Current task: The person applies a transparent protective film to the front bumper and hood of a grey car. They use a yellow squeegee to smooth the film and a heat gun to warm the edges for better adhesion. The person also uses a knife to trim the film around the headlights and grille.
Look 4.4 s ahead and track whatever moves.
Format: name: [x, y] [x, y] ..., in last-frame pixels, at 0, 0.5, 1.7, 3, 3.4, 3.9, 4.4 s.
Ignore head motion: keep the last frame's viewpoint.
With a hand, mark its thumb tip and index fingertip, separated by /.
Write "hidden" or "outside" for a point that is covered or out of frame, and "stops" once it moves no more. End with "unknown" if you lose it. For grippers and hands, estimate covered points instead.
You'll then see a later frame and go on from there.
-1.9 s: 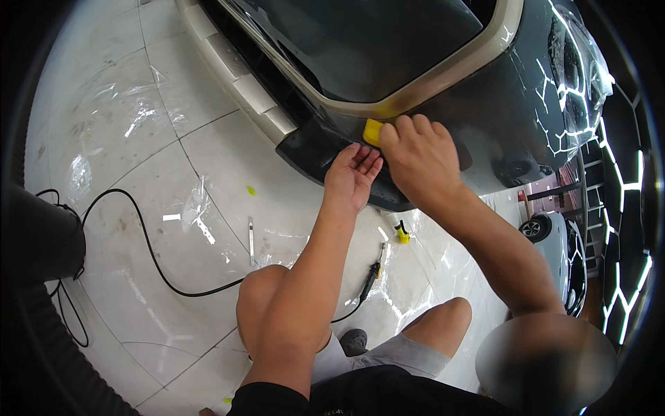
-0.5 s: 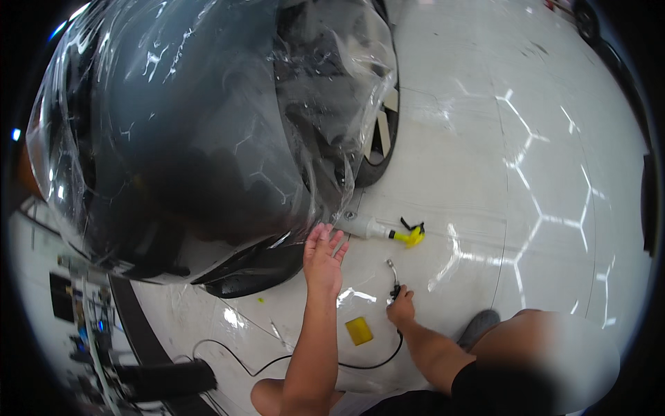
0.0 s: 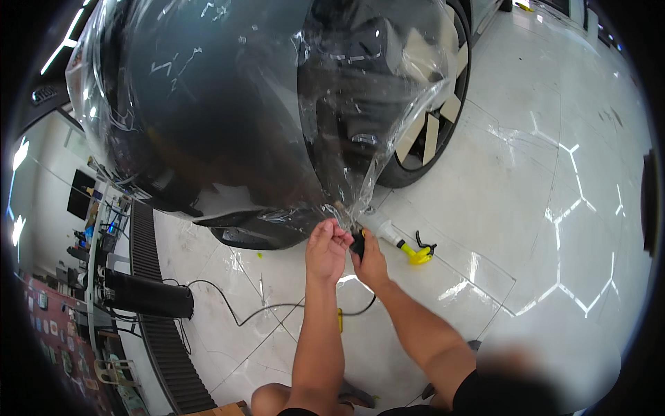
yellow squeegee: [340, 320] [340, 320] [340, 320] [342, 316] [350, 227] [381, 228] [366, 214]
black heat gun wand with hose: [356, 239] [372, 231] [371, 290] stops
transparent protective film: [322, 120] [331, 116] [341, 131] [331, 138] [331, 138] [341, 126] [341, 126]
left hand: [327, 227]/[332, 224] [346, 222]/[352, 218] [351, 215]/[362, 221] [353, 322]/[339, 307] [356, 232]/[353, 225] [349, 214]/[356, 215] [346, 212]/[354, 219]
right hand: [354, 254]/[367, 230] [371, 239]/[382, 215] [371, 185]/[367, 185] [365, 307]/[369, 298] [382, 232]/[376, 218] [386, 188]/[382, 178] [379, 180]/[379, 180]

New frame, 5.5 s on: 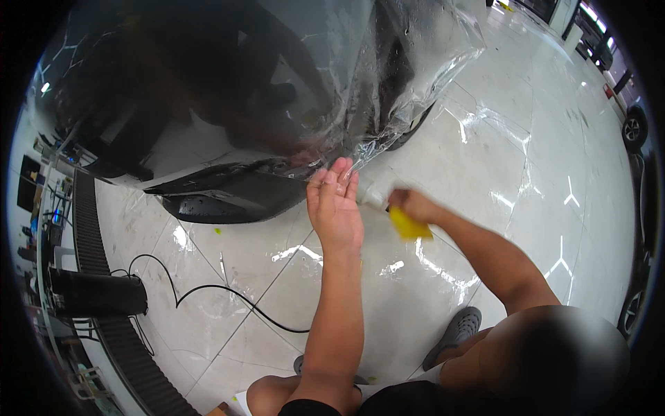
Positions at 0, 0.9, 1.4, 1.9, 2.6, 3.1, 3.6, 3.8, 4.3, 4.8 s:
yellow squeegee: [409, 223] [410, 279] stops
black heat gun wand with hose: hidden [354, 267] [367, 197] [369, 190] [359, 200] [356, 235] [350, 258] stops
transparent protective film: [348, 88] [333, 68] [335, 73] [338, 75] [327, 81] [329, 77] [334, 79] [332, 68] [334, 76] [339, 77]
left hand: [323, 177]/[324, 170] [320, 153]/[314, 143] [333, 170]/[331, 158] [337, 189]/[338, 185] [339, 192]/[335, 193] [331, 192]/[328, 177] [344, 197]/[343, 183] [338, 191]/[342, 175] [338, 197]/[342, 181] [327, 195]/[329, 178]
right hand: [387, 205]/[389, 205] [349, 272]/[358, 246] [365, 205]/[370, 170] [367, 206]/[372, 171] [362, 214]/[367, 182] [361, 217]/[364, 194] [395, 145]/[394, 140] [388, 139]/[386, 134] [382, 154]/[375, 148] [379, 153]/[376, 147]

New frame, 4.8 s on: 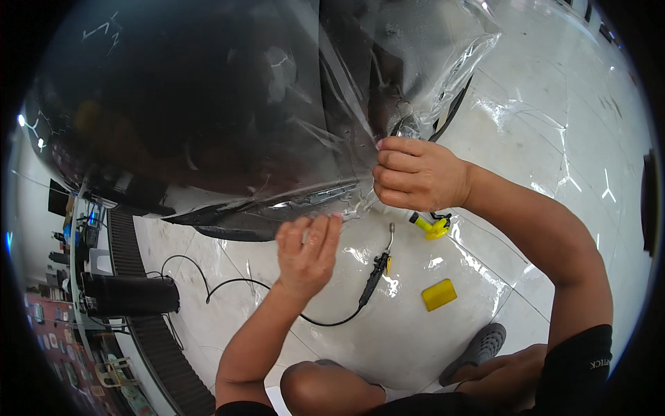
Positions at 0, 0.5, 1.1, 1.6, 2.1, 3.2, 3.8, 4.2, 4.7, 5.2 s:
yellow squeegee: [439, 294] [439, 294] [439, 294] [439, 294] [439, 294] [439, 294] [439, 294] [434, 300] [431, 290] [304, 184]
transparent protective film: [327, 109] [323, 112] [326, 110] [313, 97] [321, 108] [324, 110] [326, 106] [316, 92] [332, 65] [339, 60]
left hand: [332, 235]/[334, 219] [328, 219]/[329, 210] [328, 230]/[329, 203] [330, 220]/[331, 203] [337, 218]/[338, 206] [340, 229]/[341, 219] [341, 212]/[354, 173] [337, 211]/[354, 173] [349, 204]/[364, 166] [356, 209]/[359, 182]
right hand: [391, 190]/[386, 184] [386, 181]/[375, 172] [384, 183]/[374, 169] [368, 192]/[363, 186] [375, 190]/[373, 185] [400, 173]/[397, 164] [391, 166]/[382, 153] [443, 312]/[442, 287] [433, 293]/[427, 285] [319, 199]/[288, 192]

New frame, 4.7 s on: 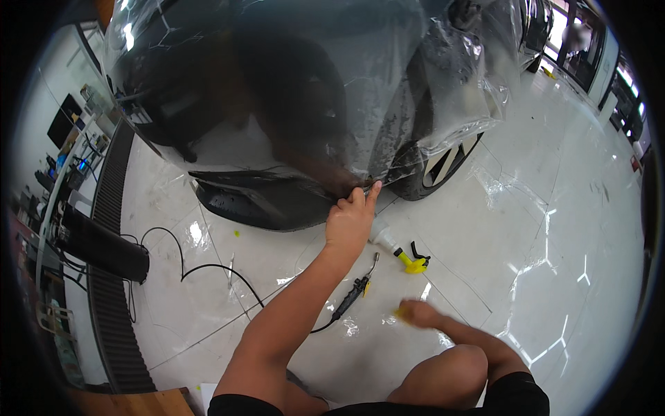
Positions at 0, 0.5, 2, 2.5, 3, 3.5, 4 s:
yellow squeegee: [401, 312] [338, 169] [368, 103] [322, 45] [296, 123] [283, 190] [325, 201]
transparent protective film: [374, 104] [376, 103] [336, 101] stops
left hand: [355, 211]/[376, 183] [357, 219]/[365, 198] [301, 283]/[307, 277] [232, 286]/[233, 278] [239, 303]/[233, 297] [244, 298]/[239, 296] [240, 289]/[237, 287]
right hand: [403, 316]/[398, 308] [354, 183]/[340, 168] [379, 130]/[379, 95] [357, 84]/[346, 40] [315, 135]/[291, 96] [300, 196]/[274, 172] [328, 205]/[312, 190]

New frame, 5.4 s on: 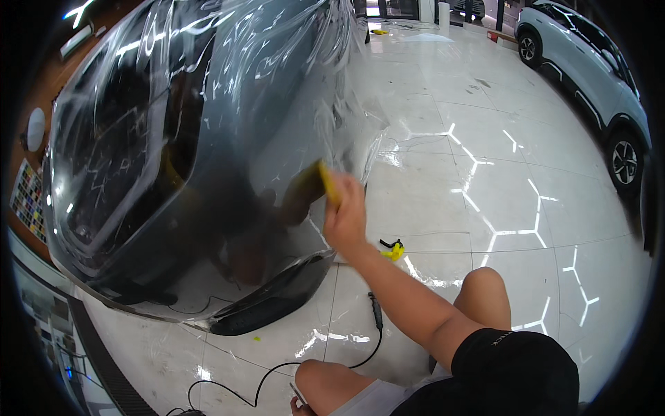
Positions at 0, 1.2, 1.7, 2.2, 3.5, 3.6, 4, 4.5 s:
slim utility knife: [298, 394] hidden hidden [211, 237] [282, 113] [256, 103] [220, 54] [214, 58]
transparent protective film: [281, 156] [281, 156] [281, 156] [281, 156] [236, 178] [231, 171] [229, 168] [218, 174]

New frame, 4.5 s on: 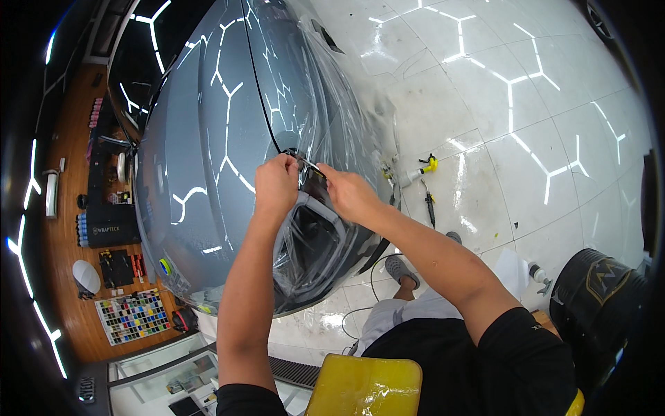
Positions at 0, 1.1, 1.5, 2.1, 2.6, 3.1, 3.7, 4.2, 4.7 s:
slim utility knife: [312, 165] [349, 194] [331, 189] [325, 196] [337, 206] [342, 209] [347, 224] [346, 234] [343, 240]
transparent protective film: [322, 192] [322, 206] [318, 204] [317, 212] [323, 217] [321, 223] [321, 233] [325, 238] [325, 246]
left hand: [295, 164]/[292, 163] [312, 175]/[306, 163] [305, 173]/[302, 172] [301, 181]/[298, 180] [320, 192]/[315, 186] [322, 202]/[320, 199] [323, 218]/[321, 214] [319, 223]/[318, 218] [314, 234]/[313, 231]
right hand: [330, 185]/[322, 165] [355, 208]/[353, 192] [345, 214]/[342, 194] [340, 222]/[338, 202] [350, 226]/[350, 212] [350, 229]/[350, 215] [348, 238]/[351, 227] [347, 247]/[351, 235] [344, 254]/[348, 246]

